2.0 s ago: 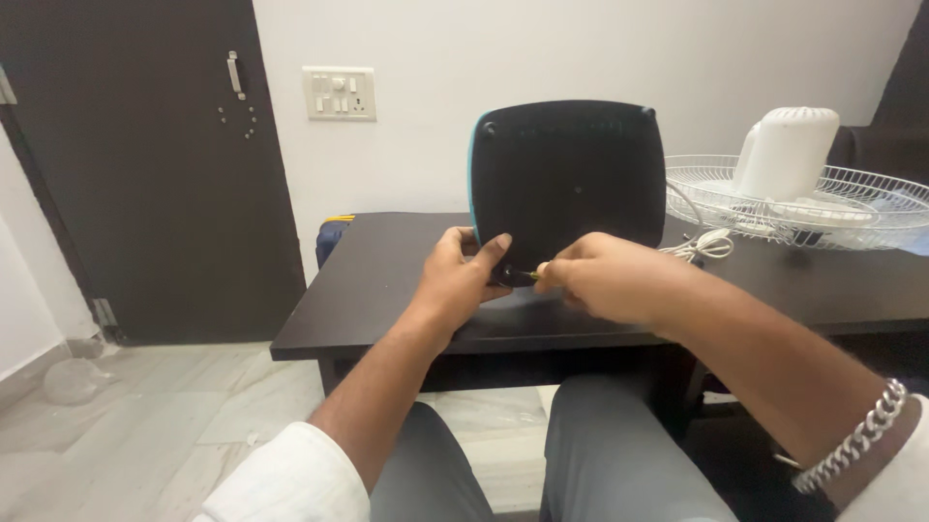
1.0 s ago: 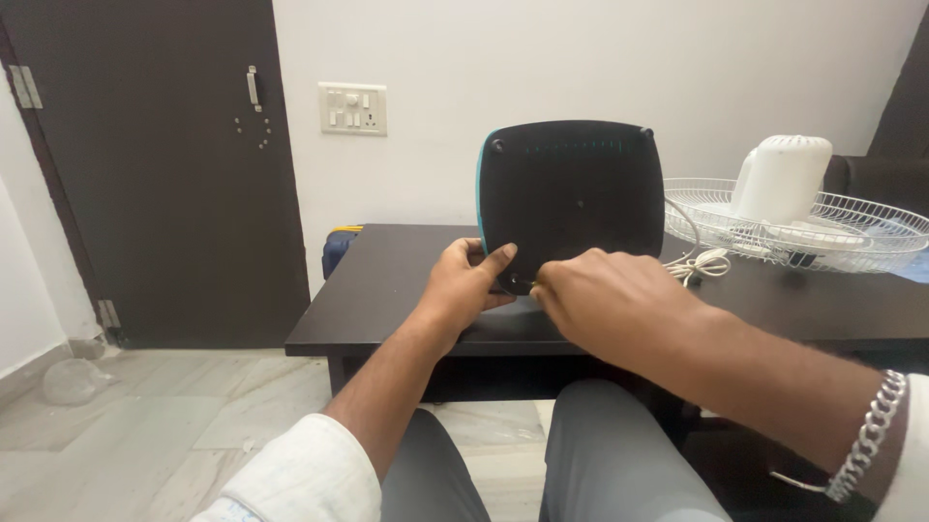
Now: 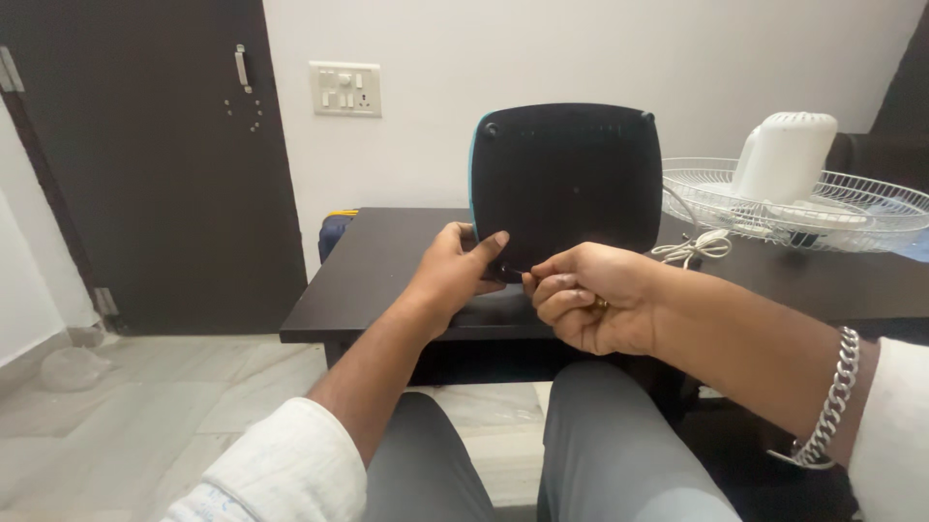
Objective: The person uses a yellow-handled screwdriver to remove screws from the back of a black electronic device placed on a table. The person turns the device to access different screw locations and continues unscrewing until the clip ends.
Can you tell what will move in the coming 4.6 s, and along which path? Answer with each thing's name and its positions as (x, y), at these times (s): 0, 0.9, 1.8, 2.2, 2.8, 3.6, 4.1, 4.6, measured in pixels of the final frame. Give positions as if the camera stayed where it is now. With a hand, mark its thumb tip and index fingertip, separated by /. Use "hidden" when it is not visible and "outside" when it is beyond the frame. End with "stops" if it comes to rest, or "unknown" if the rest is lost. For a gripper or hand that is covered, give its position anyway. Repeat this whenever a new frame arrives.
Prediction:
black fan base with teal rim: (566, 188) (537, 201) (509, 198) (520, 201) (536, 206) (522, 198) stops
yellow-handled screwdriver: (581, 296) (783, 253) hidden hidden hidden (796, 261) stops
small black rubber foot with screw: hidden hidden hidden hidden (647, 216) (622, 263) (613, 266) (615, 260)
left hand: (501, 231)/(488, 237) (480, 216)/(469, 202) (422, 118)/(455, 149) (426, 92)/(449, 132) unknown
right hand: (539, 270)/(538, 277) (795, 261)/(766, 273) (715, 271)/(721, 260) (708, 279)/(715, 269) (647, 226)/(651, 216) (632, 265)/(623, 259) stops

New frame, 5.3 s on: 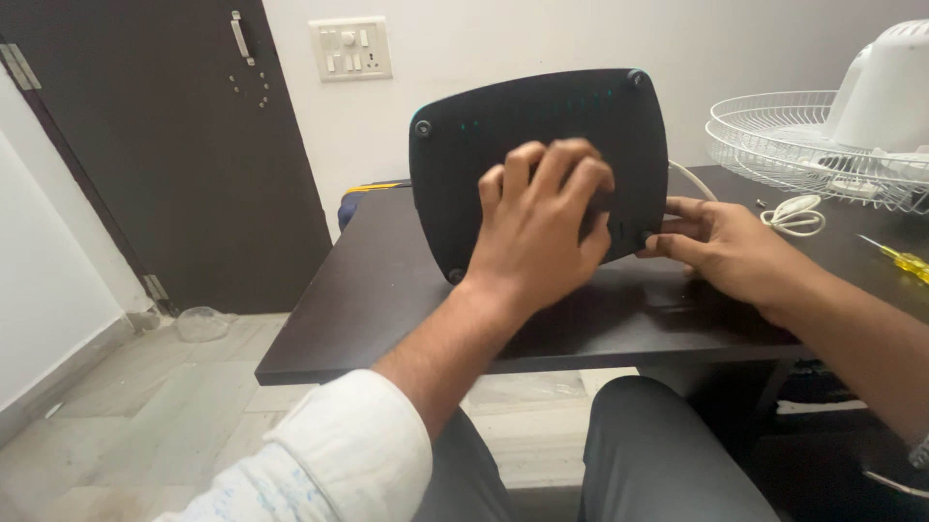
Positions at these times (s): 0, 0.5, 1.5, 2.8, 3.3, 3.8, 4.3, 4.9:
yellow-handled screwdriver: (903, 261) (903, 261) (903, 261) (739, 280) (733, 279) (735, 275) (711, 248) (706, 266)
left hand: (596, 220)/(603, 183) (574, 84)/(508, 79) (582, 128)/(565, 76) (641, 250)/(637, 231) (644, 252)/(635, 233) (644, 250)/(636, 233) (655, 250)/(640, 239) (650, 246)/(639, 240)
right hand: (649, 240)/(647, 213) (645, 242)/(638, 212) (746, 234)/(749, 232) (717, 295)/(715, 270) (715, 287)/(720, 271) (714, 282)/(724, 267) (680, 267)/(683, 234) (681, 286)/(679, 247)

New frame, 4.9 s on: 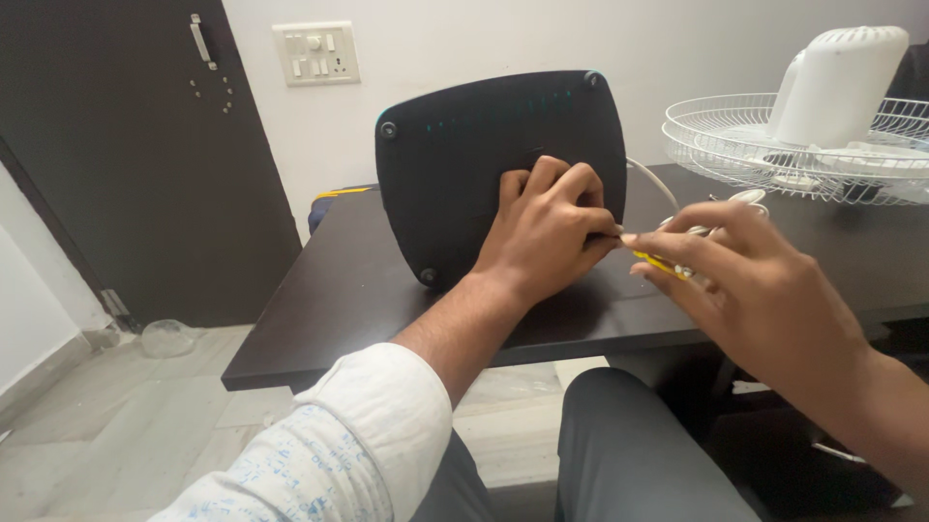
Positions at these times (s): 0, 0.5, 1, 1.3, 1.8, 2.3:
yellow-handled screwdriver: (656, 261) (654, 252) (650, 250) (646, 249) (627, 247) (644, 249)
right hand: (644, 281)/(641, 245) (669, 281)/(651, 232) (672, 291)/(657, 255) (662, 290)/(644, 257) (639, 290)/(625, 264) (647, 294)/(635, 259)

